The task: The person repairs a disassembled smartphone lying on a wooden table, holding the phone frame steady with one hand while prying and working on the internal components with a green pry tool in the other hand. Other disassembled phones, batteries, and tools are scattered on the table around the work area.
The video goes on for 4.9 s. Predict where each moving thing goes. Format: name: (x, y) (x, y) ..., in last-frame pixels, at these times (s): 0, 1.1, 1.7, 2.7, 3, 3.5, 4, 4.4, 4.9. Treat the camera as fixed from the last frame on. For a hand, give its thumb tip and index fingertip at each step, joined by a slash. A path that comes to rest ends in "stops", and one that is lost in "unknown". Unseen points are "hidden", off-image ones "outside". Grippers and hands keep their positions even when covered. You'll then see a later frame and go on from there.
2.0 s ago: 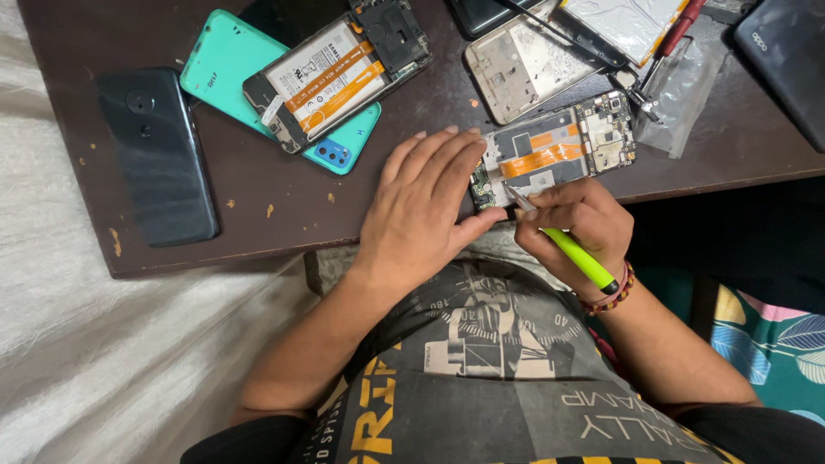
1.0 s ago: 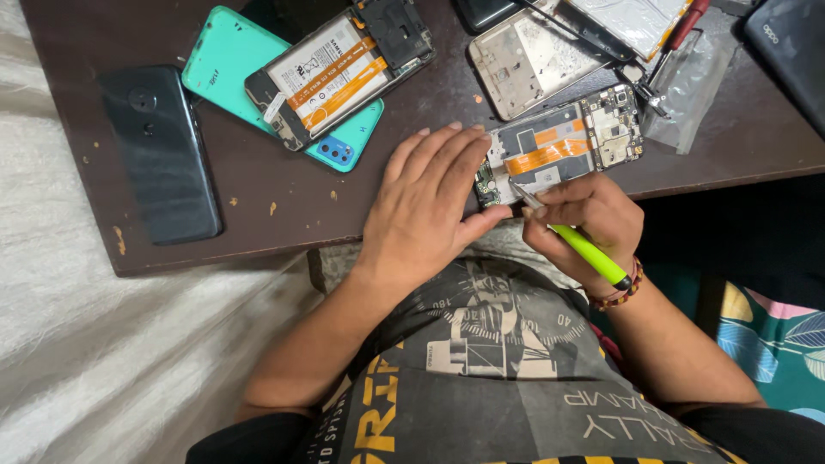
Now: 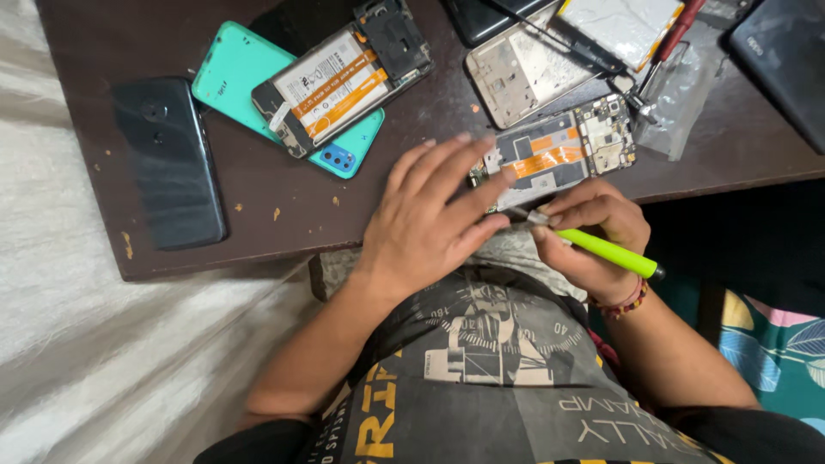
green-handled pry tool: (588, 242) (611, 243) (594, 224) (576, 228) stops
left hand: (504, 224)/(508, 172) (510, 232)/(502, 175) (506, 215)/(494, 161) stops
right hand: (535, 227)/(560, 225) (554, 226)/(572, 222) (539, 209)/(559, 207) (527, 210)/(549, 208) stops

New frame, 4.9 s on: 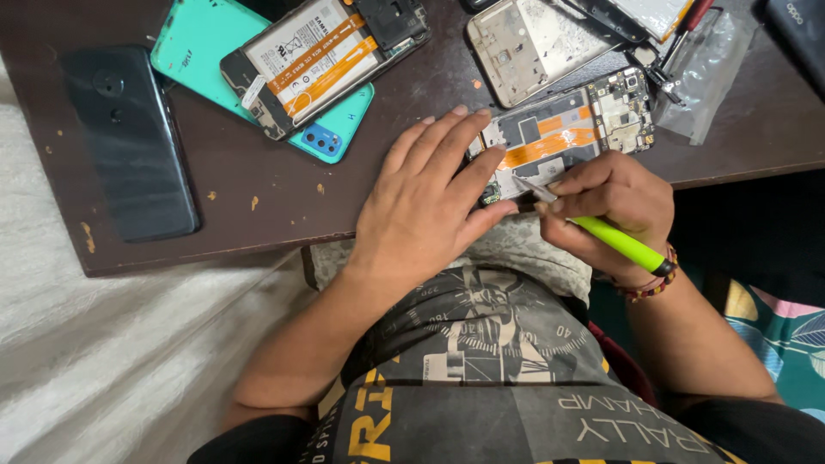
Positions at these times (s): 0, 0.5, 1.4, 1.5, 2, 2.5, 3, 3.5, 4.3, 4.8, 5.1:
green-handled pry tool: (597, 227) (590, 227) (589, 228) (589, 229) (593, 230) (599, 233) (600, 237) (621, 234) (619, 221) (603, 227) (602, 231)
open phone frame with orange ribbon cable: (563, 138) (563, 137) (562, 140) (563, 140) (566, 141) (581, 142) (580, 146) (580, 142) (576, 133) stops
right hand: (539, 207)/(564, 206) (533, 205)/(559, 204) (535, 204)/(561, 208) (534, 204)/(560, 207) (537, 208)/(562, 207) (542, 209)/(574, 213) (542, 210)/(576, 216) (559, 209)/(585, 208) (559, 205)/(583, 201) (548, 206)/(570, 205) (547, 207)/(572, 210)

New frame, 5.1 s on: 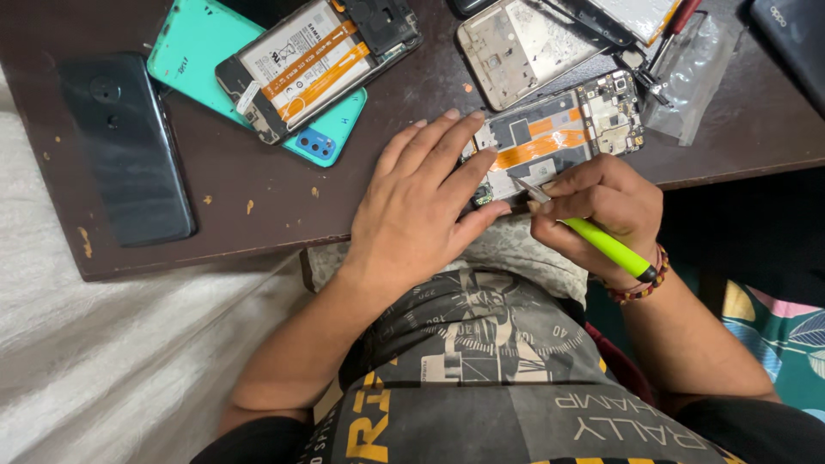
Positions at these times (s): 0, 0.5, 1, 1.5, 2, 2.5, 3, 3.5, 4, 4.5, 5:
green-handled pry tool: (588, 232) (587, 236) (585, 237) (586, 232) (580, 232) (583, 234) (578, 239) (575, 242) (572, 245) (574, 244) (582, 240)

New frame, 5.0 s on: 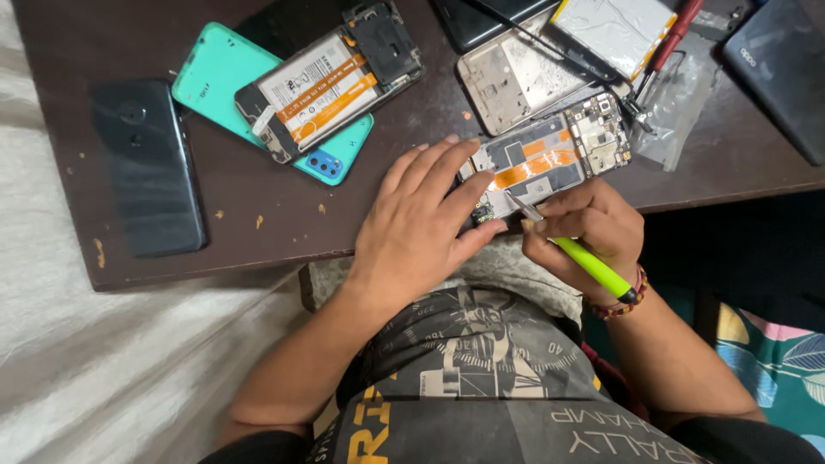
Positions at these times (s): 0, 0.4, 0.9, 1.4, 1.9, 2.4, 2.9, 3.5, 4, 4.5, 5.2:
green-handled pry tool: (574, 250) (568, 247) (568, 249) (579, 247) (574, 248) (578, 245) (572, 249) (576, 250) (577, 248) (591, 245) (584, 241)
left hand: (497, 229)/(483, 173) (496, 223)/(482, 169) (494, 224)/(483, 170) (495, 223)/(481, 169) (494, 222)/(482, 170) (497, 225)/(483, 171) (500, 227)/(486, 173) (504, 229)/(488, 173) (505, 227)/(489, 144) stops

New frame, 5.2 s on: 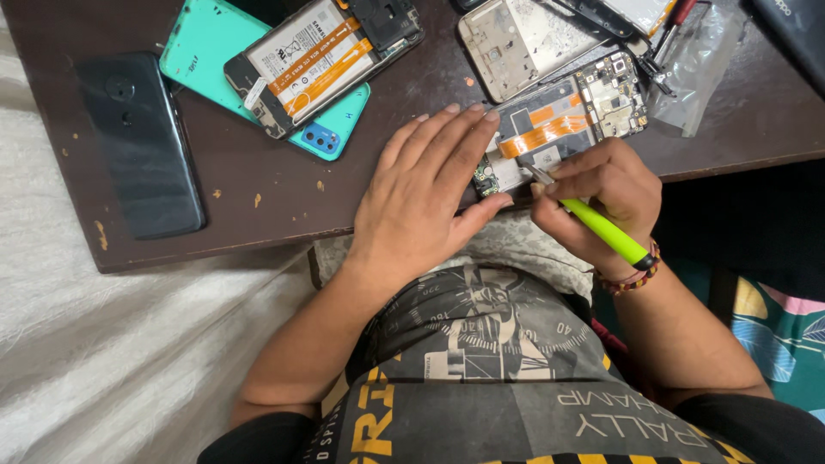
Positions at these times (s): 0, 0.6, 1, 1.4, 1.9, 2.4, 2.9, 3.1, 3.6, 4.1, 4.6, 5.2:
green-handled pry tool: (590, 218) (597, 222) (607, 212) (637, 197) (604, 203) (596, 201) (583, 216) (582, 216) (582, 220) (583, 219) (587, 221) (571, 213)
open phone frame with orange ribbon cable: (556, 126) (559, 124) (563, 117) (554, 111) (549, 111) (543, 104) (540, 108) stops
left hand: (505, 200)/(489, 114) (502, 211)/(506, 185) (496, 199)/(492, 184) (485, 185)/(470, 178) (499, 185)/(470, 101) (498, 187)/(468, 88) (493, 186)/(455, 83) (493, 186)/(457, 84) (492, 191)/(460, 93) stops
right hand: (535, 190)/(559, 191) (539, 221)/(564, 208) (556, 215)/(578, 202) (574, 185)/(596, 186) (545, 185)/(568, 184) (540, 179)/(566, 180) (533, 187)/(551, 189) (533, 191)/(553, 191) (531, 190)/(555, 194) (532, 189)/(556, 195) (535, 189)/(560, 197) (528, 188)/(553, 192)

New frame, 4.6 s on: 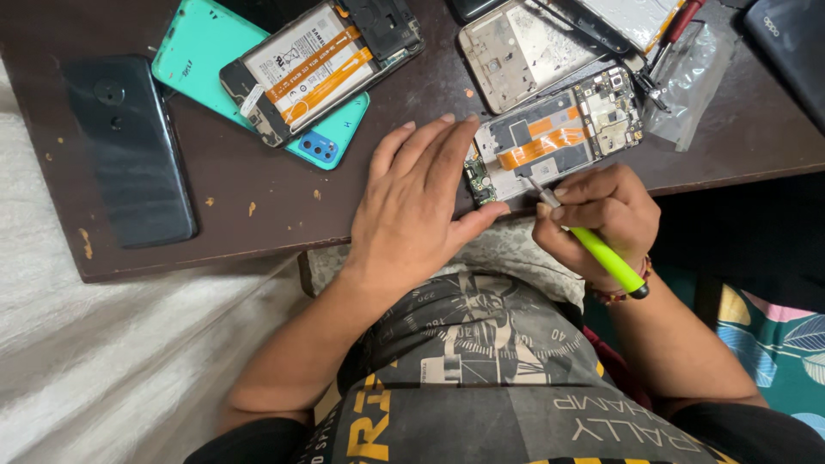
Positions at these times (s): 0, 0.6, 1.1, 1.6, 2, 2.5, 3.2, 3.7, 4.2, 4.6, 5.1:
green-handled pry tool: (590, 240) (574, 232) (599, 232) (585, 234) (598, 231) (584, 234) stops

